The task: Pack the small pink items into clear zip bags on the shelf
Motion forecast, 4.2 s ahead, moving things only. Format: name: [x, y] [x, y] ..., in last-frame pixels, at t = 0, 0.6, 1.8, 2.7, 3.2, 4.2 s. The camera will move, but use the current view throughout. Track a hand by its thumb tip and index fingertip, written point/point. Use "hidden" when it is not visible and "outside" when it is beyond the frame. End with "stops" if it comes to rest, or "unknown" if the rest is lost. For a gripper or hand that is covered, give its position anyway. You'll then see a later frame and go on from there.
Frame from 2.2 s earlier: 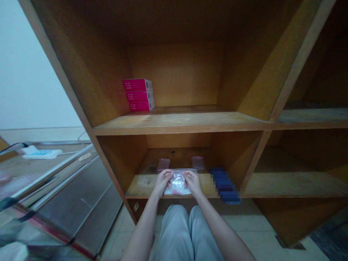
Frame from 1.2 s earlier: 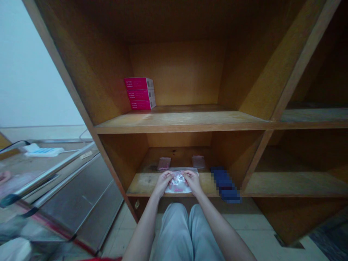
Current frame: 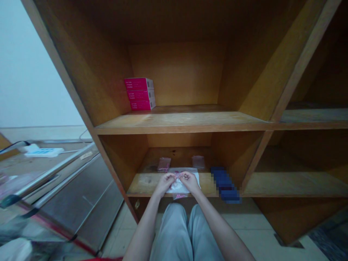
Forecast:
clear zip bag with pink items: [178, 186] [179, 186] [180, 185] [179, 187] [180, 184] [181, 178]
right hand: [180, 177]/[179, 177] [181, 179]/[179, 177] [181, 179]/[180, 178] [179, 178]/[179, 179] [182, 174]/[182, 176] [187, 170]/[184, 174]

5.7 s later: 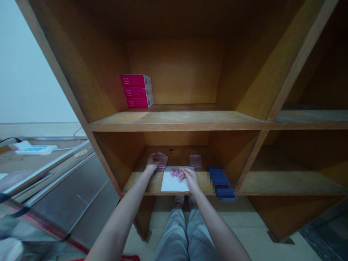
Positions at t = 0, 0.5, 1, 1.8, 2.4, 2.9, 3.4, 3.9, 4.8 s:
empty clear zip bag: [195, 160] [195, 160] [195, 160] [195, 160] [195, 157] [192, 150] [184, 156] [182, 157] [181, 163]
right hand: [183, 169]/[180, 170] [184, 167]/[181, 168] [192, 160]/[194, 156] [191, 163]/[198, 159] [195, 163]/[194, 158] [196, 160]/[195, 152] [191, 165]/[188, 159] [189, 166]/[186, 158] [186, 167]/[182, 163]

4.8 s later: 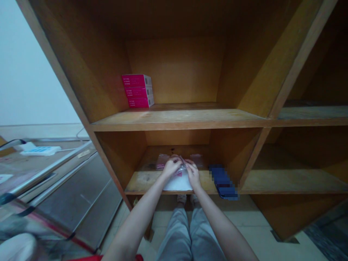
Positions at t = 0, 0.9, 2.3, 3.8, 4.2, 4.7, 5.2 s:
empty clear zip bag: [183, 162] [182, 168] [182, 169] [184, 170] [183, 172] [182, 172] [180, 168]
left hand: [180, 161]/[183, 164] [181, 165]/[184, 167] [182, 168]/[181, 170] [185, 170]/[186, 169] [183, 178]/[189, 165] [182, 178]/[187, 164] [181, 172]/[185, 162]
right hand: [187, 166]/[183, 162] [185, 167]/[183, 166] [184, 170]/[182, 170] [185, 167]/[184, 167] [186, 166]/[185, 168] [186, 166]/[184, 169] [185, 167]/[186, 165]

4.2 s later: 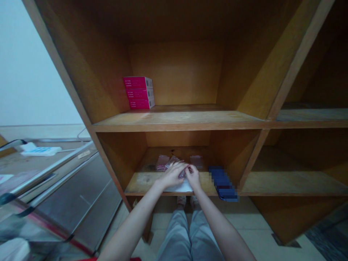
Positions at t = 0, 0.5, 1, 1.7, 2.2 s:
empty clear zip bag: [183, 173] [182, 173] [181, 169] [178, 168] [176, 167]
left hand: [183, 179]/[190, 166] [182, 179]/[187, 165] [182, 173]/[185, 163] [180, 172]/[181, 161] [179, 171]/[178, 161]

